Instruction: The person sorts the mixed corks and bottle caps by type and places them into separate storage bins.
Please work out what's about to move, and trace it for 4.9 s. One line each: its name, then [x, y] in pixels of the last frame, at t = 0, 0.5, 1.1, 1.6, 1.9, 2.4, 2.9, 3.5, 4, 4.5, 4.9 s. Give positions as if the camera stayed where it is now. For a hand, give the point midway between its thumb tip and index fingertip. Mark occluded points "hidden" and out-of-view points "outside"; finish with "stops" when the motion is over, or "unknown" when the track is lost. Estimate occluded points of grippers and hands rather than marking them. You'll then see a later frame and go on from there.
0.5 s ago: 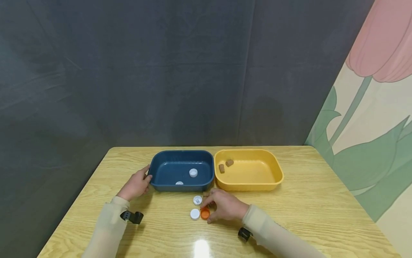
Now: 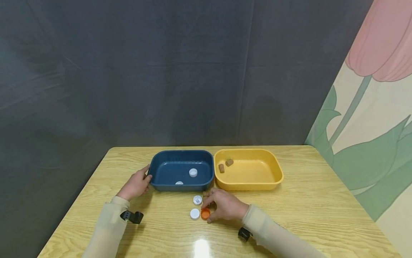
orange bottle cap: [205, 214] [205, 210] [203, 194] [194, 178] [190, 169] [187, 165] [187, 164] [164, 182] stops
right hand: [209, 217] [208, 213] [207, 196] [197, 180] [193, 172] [190, 167] [191, 166] [190, 167] [195, 176] [210, 198] [216, 203]

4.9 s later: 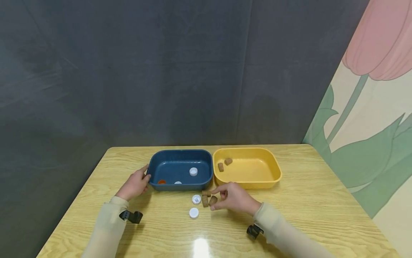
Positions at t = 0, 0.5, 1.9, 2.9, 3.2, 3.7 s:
brown cork: [213, 201] [213, 201] [213, 200] [226, 168] [228, 161] [228, 154]
right hand: [215, 202] [215, 204] [215, 202] [228, 171] [231, 164] [231, 157]

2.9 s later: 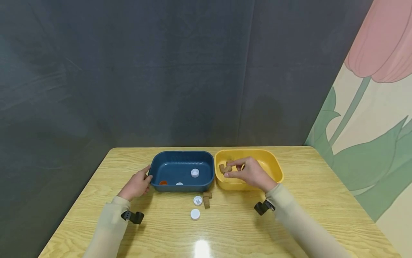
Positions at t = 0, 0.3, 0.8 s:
brown cork: [227, 170] [230, 163] [230, 156]
right hand: [230, 172] [232, 166] [232, 158]

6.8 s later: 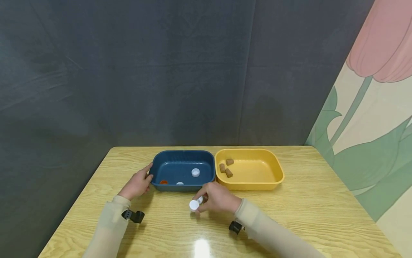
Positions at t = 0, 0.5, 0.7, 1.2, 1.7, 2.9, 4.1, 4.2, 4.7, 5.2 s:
plain white bottle cap: [194, 205] [194, 191] [193, 185] [189, 173] [187, 167] [204, 180] stops
right hand: [199, 209] [198, 195] [197, 189] [193, 176] [192, 170] [192, 169] [205, 196] [208, 200] [211, 203] [211, 204]

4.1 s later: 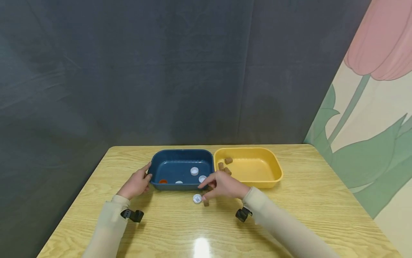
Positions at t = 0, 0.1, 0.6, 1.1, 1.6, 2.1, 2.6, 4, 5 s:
brown cork: [206, 202] [206, 202] [206, 202] [206, 202] [207, 201] [207, 203] [207, 205] [218, 179] [234, 150]
right hand: [205, 195] [207, 198] [210, 202] [210, 203] [210, 203] [212, 205] [211, 207] [221, 181] [239, 152]

